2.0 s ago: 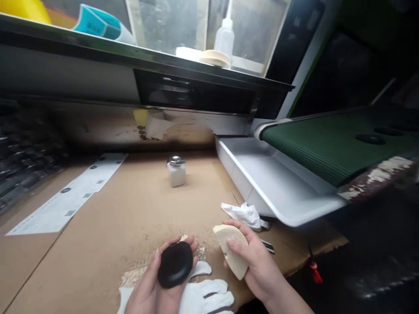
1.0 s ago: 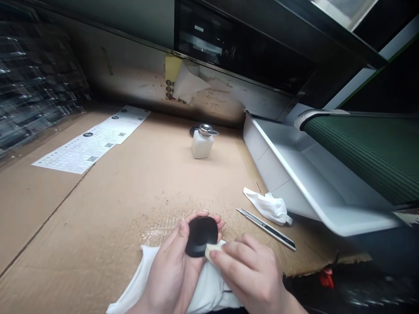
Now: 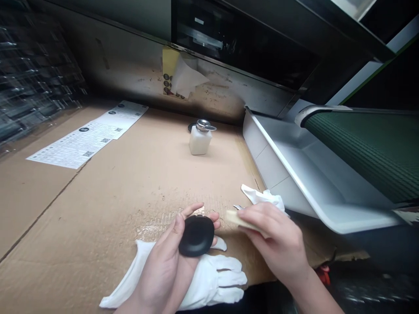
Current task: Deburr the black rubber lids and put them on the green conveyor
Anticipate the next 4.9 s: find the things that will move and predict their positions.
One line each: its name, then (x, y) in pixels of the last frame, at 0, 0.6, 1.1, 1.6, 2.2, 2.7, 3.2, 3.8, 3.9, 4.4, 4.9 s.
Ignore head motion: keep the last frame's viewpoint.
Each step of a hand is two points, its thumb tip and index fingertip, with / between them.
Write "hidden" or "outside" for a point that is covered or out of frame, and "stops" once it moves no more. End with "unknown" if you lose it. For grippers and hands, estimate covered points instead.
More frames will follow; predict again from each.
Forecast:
black rubber lid: (196, 235) (201, 237) (200, 236) (201, 236) (198, 235) (196, 233) (198, 235) (199, 237) (198, 237) (192, 243) (195, 239)
cream half-round sponge: (240, 221) (215, 231) (243, 250) (209, 223) (214, 248) (210, 250) (235, 234) (227, 218) (246, 221) (189, 206) (194, 221)
left hand: (184, 212)/(201, 205) (190, 214)/(209, 214) (188, 213)/(204, 213) (190, 215)/(206, 213) (183, 214)/(201, 212) (183, 214)/(199, 210) (184, 216)/(203, 212) (180, 215)/(206, 211) (176, 214)/(205, 213) (186, 215)/(205, 212) (174, 214)/(203, 210)
right hand: (247, 223)/(238, 217) (224, 243)/(212, 229) (253, 252)/(243, 246) (220, 229)/(208, 220) (224, 256)/(212, 249) (219, 257)/(209, 250) (243, 235)/(232, 230) (227, 222)/(225, 209) (240, 216)/(244, 200) (197, 214)/(195, 204) (206, 235)/(196, 224)

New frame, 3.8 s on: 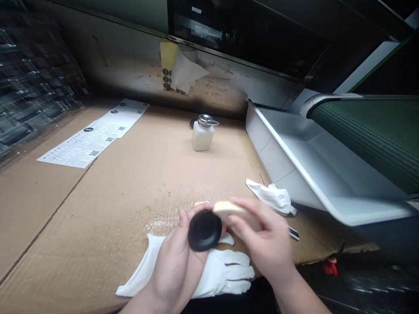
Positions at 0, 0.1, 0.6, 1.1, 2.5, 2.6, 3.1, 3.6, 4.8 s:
black rubber lid: (205, 230) (204, 230) (199, 236) (201, 233) (203, 230) (202, 229) (201, 232) (204, 232) (207, 228)
cream half-round sponge: (233, 212) (252, 214) (194, 201) (200, 215) (202, 228) (198, 228) (196, 221) (245, 235) (218, 230)
left hand: (186, 209)/(211, 206) (181, 208)/(211, 207) (192, 209)/(210, 206) (179, 209)/(209, 204) (179, 207)/(211, 206) (179, 208)/(211, 206) (179, 207)/(210, 204) (177, 207)/(211, 204) (188, 209)/(211, 206)
right hand: (233, 216)/(231, 202) (246, 210)/(250, 194) (203, 208)/(200, 198) (213, 229)/(202, 217) (210, 237)/(204, 227) (207, 239)/(200, 226) (209, 229)/(199, 220) (249, 242)/(244, 231) (226, 244)/(217, 230)

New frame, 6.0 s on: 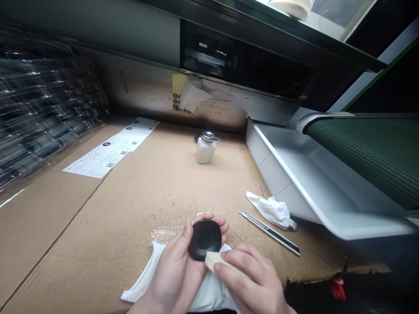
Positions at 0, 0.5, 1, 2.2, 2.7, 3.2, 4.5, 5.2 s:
cream half-round sponge: (215, 261) (246, 224) (189, 240) (245, 233) (233, 238) (245, 245) stops
white wiping cloth: (272, 210) (272, 210) (272, 210) (272, 210) (272, 210) (272, 210) (199, 216) (238, 176)
left hand: (192, 218)/(210, 216) (191, 218)/(209, 214) (179, 217)/(210, 217) (182, 216)/(210, 214) (184, 219)/(206, 213) (195, 224)/(204, 211) (189, 218)/(212, 218) (186, 220)/(210, 218)
right hand: (231, 276)/(219, 269) (245, 227)/(244, 218) (196, 254)/(189, 235) (246, 236)/(241, 227) (238, 249)/(231, 237) (250, 231)/(244, 220) (208, 217)/(208, 221) (233, 166)/(233, 169)

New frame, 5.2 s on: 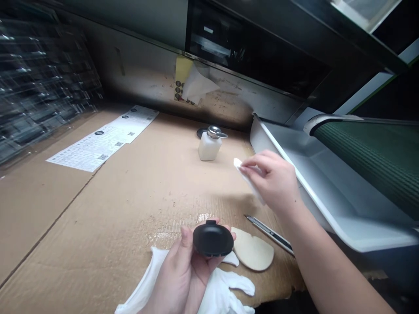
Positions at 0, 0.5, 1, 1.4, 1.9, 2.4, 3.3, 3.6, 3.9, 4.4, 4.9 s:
black rubber lid: (213, 240) (210, 240) (207, 240) (212, 243) (215, 243) (214, 243) (211, 236) (219, 247) (229, 258) (235, 267) (238, 269)
white wiping cloth: (249, 179) (225, 139) (226, 128) (215, 221) (216, 219) (224, 216) (256, 199) (258, 199) (258, 202) (257, 203) (279, 214)
silver utility knife: (270, 234) (270, 234) (270, 234) (270, 234) (270, 234) (270, 234) (270, 234) (270, 234) (270, 234) (270, 234) (261, 220)
right hand: (241, 167)/(241, 170) (216, 130)/(214, 130) (222, 120)/(219, 123) (216, 218)/(218, 223) (228, 217)/(228, 223) (225, 215)/(228, 221) (260, 202)/(263, 208) (262, 203)/(264, 207) (262, 204)/(264, 209) (261, 205)/(262, 209) (263, 228)/(261, 229)

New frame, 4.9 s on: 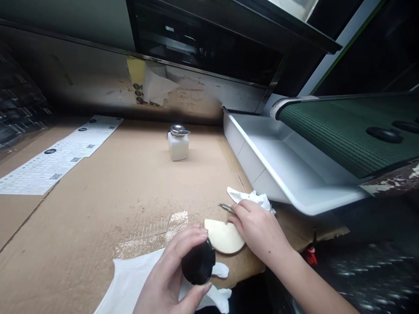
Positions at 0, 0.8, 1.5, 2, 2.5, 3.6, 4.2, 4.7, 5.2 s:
black rubber lid: (198, 261) (173, 251) (174, 252) (174, 251) (149, 243) (48, 229) stops
black rubber lid: (384, 134) (384, 134) (384, 134) (384, 134) (384, 134) (384, 134) (384, 134) (388, 126) (405, 87)
silver utility knife: (230, 209) (229, 230) (234, 230) (231, 226) (219, 210) (230, 215) stops
left hand: (208, 275)/(206, 240) (182, 264)/(171, 229) (184, 264)/(172, 230) (184, 261)/(172, 230) (131, 235)/(145, 221) (179, 138)/(178, 134) (175, 139)/(175, 133) unknown
right hand: (235, 216)/(235, 217) (225, 242)/(211, 230) (217, 242)/(210, 240) (224, 231)/(216, 230) (214, 211)/(211, 212) (177, 128)/(177, 123) (179, 109)/(180, 106) (385, 114)/(389, 111) (360, 111)/(376, 83)

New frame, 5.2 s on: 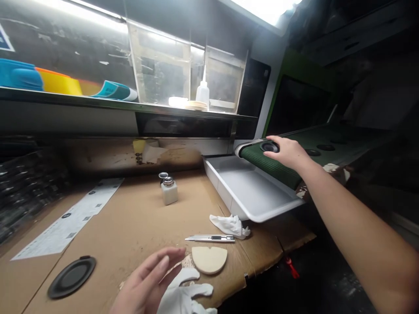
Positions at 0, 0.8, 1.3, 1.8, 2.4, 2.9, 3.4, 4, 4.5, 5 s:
black rubber lid: (270, 147) (172, 273) (171, 275) (175, 275) (170, 277) (171, 270) (167, 270) stops
white wiping cloth: (230, 226) (216, 219) (168, 254) (185, 236) (213, 219) stops
silver utility knife: (211, 238) (211, 238) (211, 238) (205, 237) (197, 237) (188, 234) (167, 262) (164, 260) stops
left hand: (167, 252)/(179, 249) (159, 256)/(172, 249) (159, 255)/(172, 247) (160, 254)/(176, 247) (157, 256)/(170, 249) (154, 258)/(165, 245) (149, 260)/(157, 249) stops
right hand: (265, 156)/(267, 142) (210, 214)/(211, 220) (167, 250)/(170, 254) (185, 233)/(191, 238) (205, 236)/(202, 235) (196, 243)/(193, 235) (179, 274)/(171, 258) (178, 271)/(170, 258) (178, 271)/(168, 262) (179, 273)/(170, 262)

